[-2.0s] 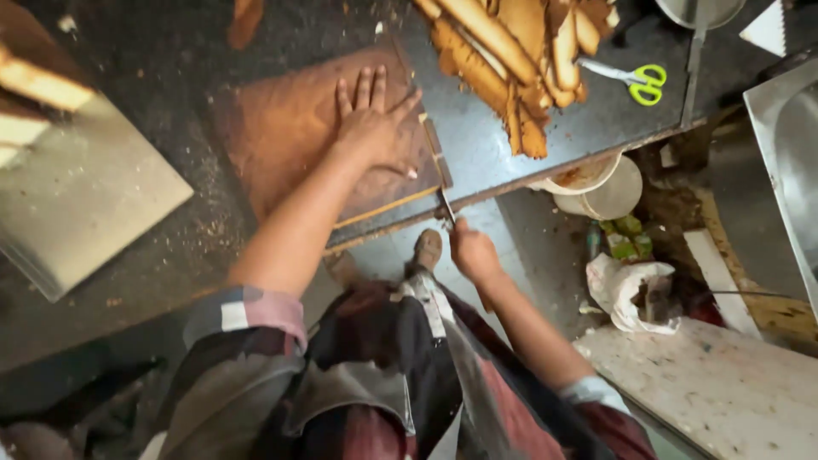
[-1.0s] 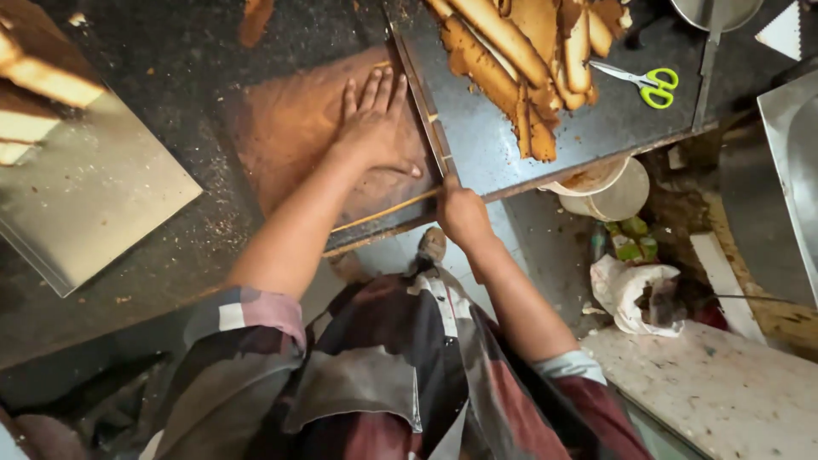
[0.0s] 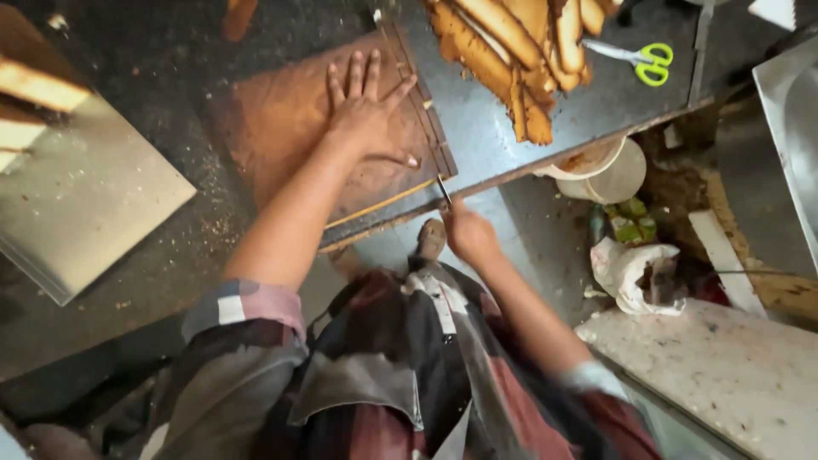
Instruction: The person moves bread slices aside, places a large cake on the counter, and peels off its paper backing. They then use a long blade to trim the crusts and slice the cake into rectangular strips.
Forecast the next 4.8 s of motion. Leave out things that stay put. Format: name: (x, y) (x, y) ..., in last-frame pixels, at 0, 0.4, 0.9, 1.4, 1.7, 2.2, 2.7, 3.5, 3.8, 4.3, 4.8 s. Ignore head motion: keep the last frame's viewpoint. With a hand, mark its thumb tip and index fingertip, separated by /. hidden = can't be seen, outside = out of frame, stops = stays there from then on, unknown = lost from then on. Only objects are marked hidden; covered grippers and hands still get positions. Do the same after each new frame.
long serrated knife: (421, 130) (413, 119) (410, 111) (418, 144) (417, 144) (421, 128) (403, 109) (414, 131) (417, 153) (405, 111) (406, 128)
left hand: (409, 173)/(413, 80) (405, 180)/(402, 80) (405, 177)/(386, 73) (401, 174)/(390, 70) (402, 177)/(402, 81) (404, 182)/(387, 74) (403, 178)/(382, 73) (402, 166)/(399, 68) (402, 167)/(400, 74) (402, 169)/(381, 67) (400, 168)/(380, 67)
right hand: (444, 218)/(455, 213) (435, 214)/(447, 211) (431, 207)/(445, 202) (442, 229)/(453, 218) (436, 225)/(448, 213) (436, 219)/(450, 218) (425, 199)/(439, 200) (432, 218)/(445, 207) (439, 238)/(451, 230) (427, 200)/(441, 200) (431, 222)/(443, 218)

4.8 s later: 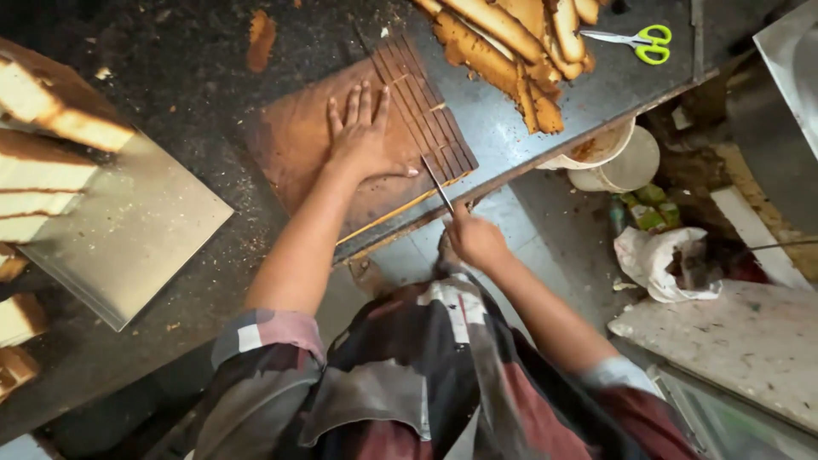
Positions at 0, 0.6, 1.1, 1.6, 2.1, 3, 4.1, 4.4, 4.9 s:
long serrated knife: (414, 141) (416, 123) (420, 141) (411, 120) (407, 125) (410, 122) (405, 132) (413, 144) (413, 144)
left hand: (412, 179)/(383, 86) (413, 179)/(386, 84) (412, 176)/(383, 83) (418, 179)/(405, 93) (412, 188)/(381, 92) (417, 186)/(392, 92) (413, 190)/(383, 99) (409, 187)/(385, 97) (411, 189)/(392, 102)
right hand: (448, 228)/(460, 222) (444, 209)/(458, 204) (451, 231)/(465, 226) (442, 219)/(454, 210) (440, 205)/(454, 204) (444, 217)/(458, 212) (436, 212)/(451, 209) (444, 234)/(458, 225) (439, 227)/(452, 219)

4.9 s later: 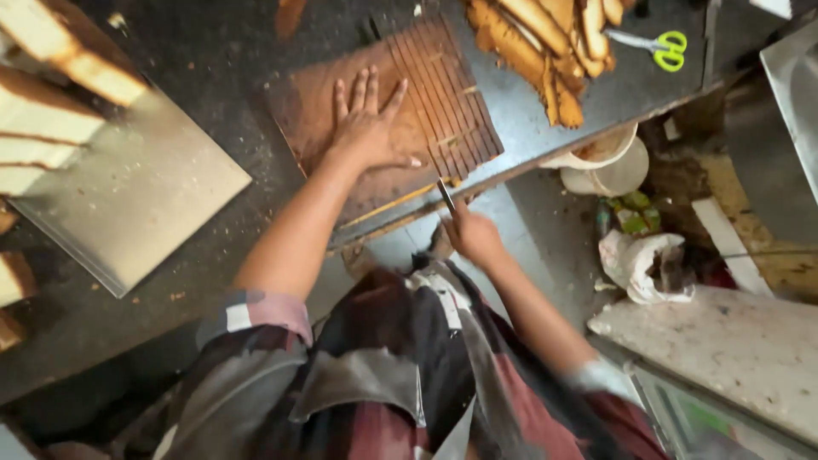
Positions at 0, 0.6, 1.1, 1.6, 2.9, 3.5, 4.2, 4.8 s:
long serrated knife: (419, 130) (416, 102) (423, 134) (404, 119) (419, 152) (426, 113) (413, 119) (412, 132)
left hand: (416, 175)/(402, 84) (418, 170)/(392, 69) (416, 163)/(391, 67) (415, 169)/(392, 75) (414, 166)/(389, 75) (414, 175)/(388, 87) (416, 176)/(392, 89) (412, 179)/(393, 92)
right hand: (440, 216)/(453, 208) (439, 189)/(455, 189) (447, 224)/(462, 216) (436, 214)/(449, 206) (445, 235)/(455, 216) (440, 198)/(454, 197) (435, 203)/(450, 204) (437, 229)/(452, 221)

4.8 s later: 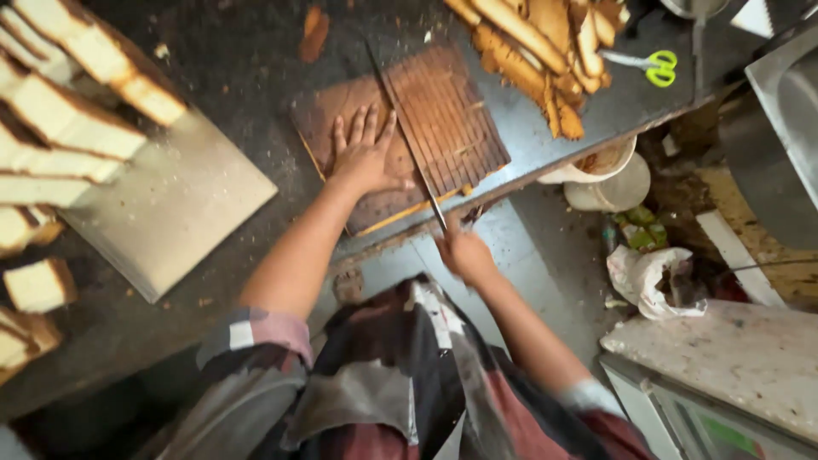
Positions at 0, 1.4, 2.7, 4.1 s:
long serrated knife: (410, 148) (417, 123) (418, 157) (410, 137)
left hand: (410, 193)/(391, 112) (406, 183)/(377, 90) (414, 187)/(392, 97) (416, 194)/(386, 101)
right hand: (435, 240)/(449, 232) (442, 216)/(456, 217) (447, 239)/(460, 230) (438, 224)/(454, 221)

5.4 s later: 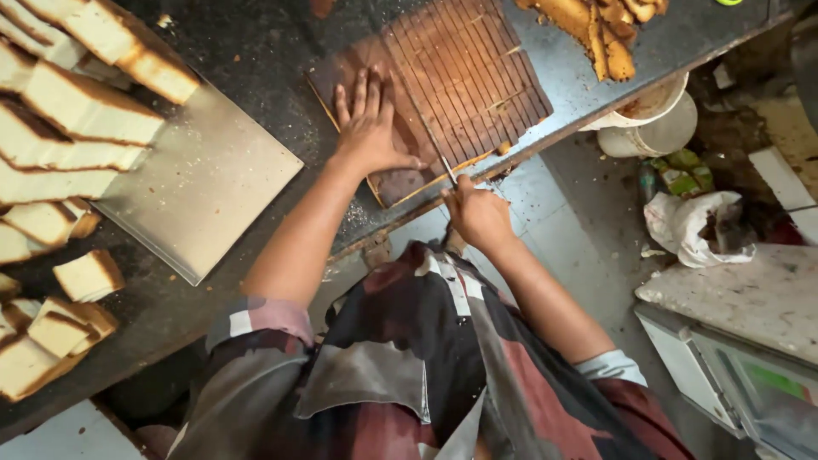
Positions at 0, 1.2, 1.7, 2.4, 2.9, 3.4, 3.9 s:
long serrated knife: (418, 112) (403, 125) (426, 105) (425, 133) (431, 151) (416, 139) (414, 110)
left hand: (420, 174)/(384, 74) (423, 178)/(403, 90) (423, 181)/(388, 84) (423, 175)/(389, 78) (424, 181)/(401, 88) (426, 183)/(402, 90) (424, 180)/(387, 83)
right hand: (444, 194)/(463, 193) (440, 211)/(454, 207) (449, 195)/(463, 191) (459, 227)/(476, 225) (460, 237)/(473, 227) (449, 223)/(463, 214) (444, 201)/(461, 201)

